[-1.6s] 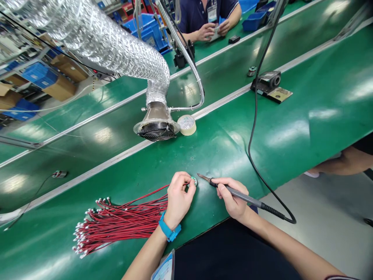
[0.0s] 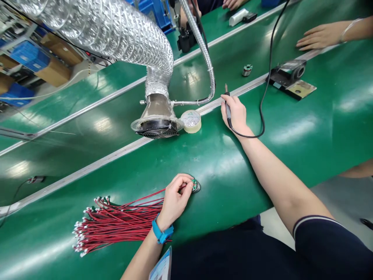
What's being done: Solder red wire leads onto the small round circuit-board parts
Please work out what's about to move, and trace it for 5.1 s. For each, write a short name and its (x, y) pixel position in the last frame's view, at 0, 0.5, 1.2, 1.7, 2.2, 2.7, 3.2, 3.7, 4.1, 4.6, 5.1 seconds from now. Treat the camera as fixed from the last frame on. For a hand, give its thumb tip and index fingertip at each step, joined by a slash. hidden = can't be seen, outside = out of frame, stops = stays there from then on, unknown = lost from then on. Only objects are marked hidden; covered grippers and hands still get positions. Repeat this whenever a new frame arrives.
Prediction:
soldering iron: (228, 113) (225, 95) (228, 88) (228, 137) (212, 176) (213, 180) (210, 179) (207, 189) (249, 206) (249, 208) (242, 188)
small round circuit-board part: (195, 185) (197, 169) (122, 150) (113, 144) (50, 191) stops
small round circuit-board part: (247, 70) (247, 70) (226, 87) (219, 135) (192, 183) (192, 187) (196, 189) (195, 197) (196, 195) (196, 193) (198, 191)
red wire lead with white plug: (143, 198) (146, 191) (119, 190) (103, 196) (84, 203) stops
red wire lead with white plug: hidden hidden (148, 194) (148, 194) (114, 201) (112, 223) (126, 214) (138, 208) (142, 204) (144, 202) (145, 200)
left hand: (192, 183)/(192, 188) (189, 183)/(190, 189) (140, 158)/(132, 151) (130, 142)/(126, 134) (155, 165)/(157, 169) (165, 191)/(167, 197) (188, 187)/(190, 188) (196, 185)/(196, 189) stops
right hand: (223, 103)/(220, 97) (221, 90)/(221, 79) (225, 85)/(225, 73) (219, 134)/(217, 122) (203, 173)/(195, 160) (203, 176)/(195, 163) (198, 180)/(196, 164) (200, 192)/(189, 176) (230, 193)/(221, 192) (230, 195)/(220, 195) (233, 181)/(223, 184)

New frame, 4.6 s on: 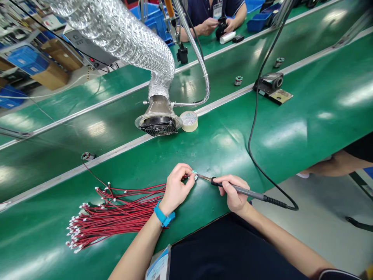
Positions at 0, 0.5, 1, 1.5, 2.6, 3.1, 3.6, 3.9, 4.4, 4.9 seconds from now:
soldering iron: (239, 190) (234, 176) (237, 175) (236, 175) (240, 168) (211, 110) (207, 109) (205, 108) (223, 154) (218, 165)
small round circuit-board part: (194, 176) (196, 174) (197, 173) (198, 173) (199, 173) (197, 168) (201, 161) (194, 170) (139, 162) (80, 154)
small round circuit-board part: (238, 80) (238, 80) (238, 80) (238, 80) (238, 80) (238, 80) (214, 86) (201, 89) (177, 164) (171, 178)
red wire lead with white plug: (146, 187) (148, 186) (149, 186) (149, 185) (150, 183) (150, 178) (159, 169) (148, 178) (67, 205) (85, 184)
left hand: (194, 174)/(193, 178) (194, 174)/(193, 179) (194, 174)/(193, 179) (195, 175)/(193, 178) (194, 174)/(193, 179) (193, 174)/(193, 178) (192, 172)/(192, 176) (201, 184)/(196, 172) (136, 146)/(132, 142) (117, 166)/(119, 165)
right hand: (223, 181)/(214, 182) (226, 170)/(217, 174) (229, 169)/(220, 172) (227, 169)/(217, 172) (229, 158)/(220, 158) (205, 104)/(209, 94) unknown

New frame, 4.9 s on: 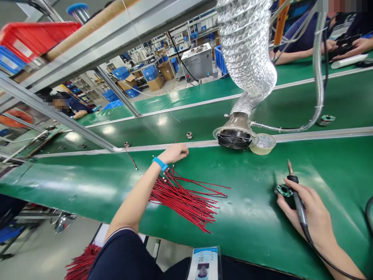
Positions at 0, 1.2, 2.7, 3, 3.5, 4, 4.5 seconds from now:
soldering iron: (298, 204) (286, 205) (345, 268) (343, 266) (338, 259) (348, 262) (346, 258)
small round circuit-board part: (284, 190) (298, 196) (303, 210) (305, 210) (306, 209) (308, 210) (309, 211)
red wire lead with white plug: hidden (193, 173) (223, 180) stops
left hand: (186, 155)/(187, 155) (222, 173)/(221, 175) (262, 203)/(262, 208) stops
right hand: (278, 195)/(285, 177) (267, 197)/(272, 182) (315, 239)/(297, 232) (314, 236)/(296, 230) (313, 232)/(295, 226) (322, 233)/(300, 225) (322, 231)/(301, 222)

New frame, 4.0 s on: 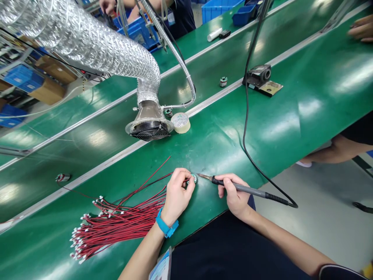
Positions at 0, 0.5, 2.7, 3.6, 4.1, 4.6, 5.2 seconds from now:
soldering iron: (239, 187) (239, 185) (197, 106) (199, 184) (198, 186) (206, 186) (233, 193)
small round circuit-board part: (194, 179) (195, 179) (55, 177) stops
small round circuit-board part: (168, 113) hidden (159, 185) (173, 200) (174, 201) (177, 198) (181, 192)
red wire lead with white plug: (147, 185) (146, 187) (77, 193) stops
red wire lead with white plug: (145, 183) (145, 183) (145, 183) (134, 196) (139, 198) (144, 197) (146, 196)
left hand: (192, 178)/(193, 183) (192, 178)/(192, 183) (185, 181)/(182, 174) (165, 173)/(166, 174) (184, 184)/(184, 188) (187, 183)/(187, 188) (188, 184)/(188, 189)
right hand: (225, 177)/(215, 179) (225, 176)/(216, 176) (195, 104)/(192, 96) (187, 186)/(185, 169) (188, 193)/(182, 176) (196, 185)/(189, 175) (215, 187)/(208, 189)

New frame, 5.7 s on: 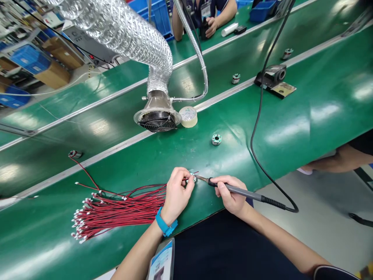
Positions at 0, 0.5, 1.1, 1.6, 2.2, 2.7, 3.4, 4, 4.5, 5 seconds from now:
soldering iron: (236, 190) (239, 187) (243, 148) (224, 95) (215, 95) (227, 112) (246, 194) (242, 194) stops
small round circuit-board part: (235, 78) (235, 78) (235, 78) (235, 78) (227, 98) (223, 108) (226, 130) stops
left hand: (191, 177)/(191, 181) (192, 177)/(192, 182) (193, 178)/(191, 176) (198, 182)/(194, 171) (197, 181)/(194, 169) (190, 178)/(191, 176) (192, 178)/(193, 181) (193, 178)/(195, 181) stops
right hand: (218, 182)/(212, 183) (222, 179)/(215, 179) (229, 140)/(224, 133) (218, 95)/(222, 83) (208, 94)/(206, 85) (221, 114)/(219, 102) (232, 180)/(219, 181) (227, 182)/(214, 185) stops

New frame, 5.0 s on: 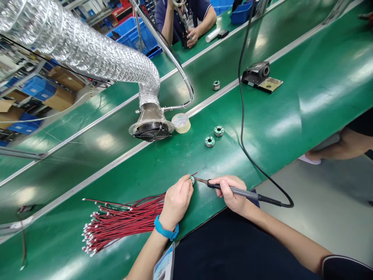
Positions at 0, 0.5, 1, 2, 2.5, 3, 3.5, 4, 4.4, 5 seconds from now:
soldering iron: (235, 191) (236, 190) (236, 189) (206, 103) (188, 101) (194, 99) (220, 120) (219, 176) (215, 177) (227, 186)
small round circuit-board part: (192, 180) (192, 179) (192, 179) (191, 180) (190, 181) (196, 186) (189, 186) (179, 179) (183, 180) (185, 179)
small round circuit-board part: (216, 85) (216, 85) (216, 85) hidden hidden (190, 99) (209, 116) (206, 171) stops
red wire lead with white plug: (147, 197) (147, 197) (147, 197) (145, 197) (146, 194) (152, 193) (144, 196) (133, 203) (138, 202) (142, 195)
left hand: (191, 185)/(193, 184) (191, 185)/(194, 183) (190, 184)/(193, 182) (189, 183)/(192, 182) (192, 186)/(192, 181) (194, 193)/(196, 188) (193, 190)/(187, 187) (184, 179)/(179, 179) (189, 182)/(184, 178) (184, 180)/(186, 180)
right hand: (221, 180)/(209, 184) (222, 179)/(209, 183) (221, 178)/(209, 183) (197, 103)/(198, 94) (182, 103)/(181, 94) (186, 102)/(185, 93) (206, 122)/(204, 106) (210, 173)/(202, 161) (206, 174)/(197, 163) (210, 181)/(203, 179)

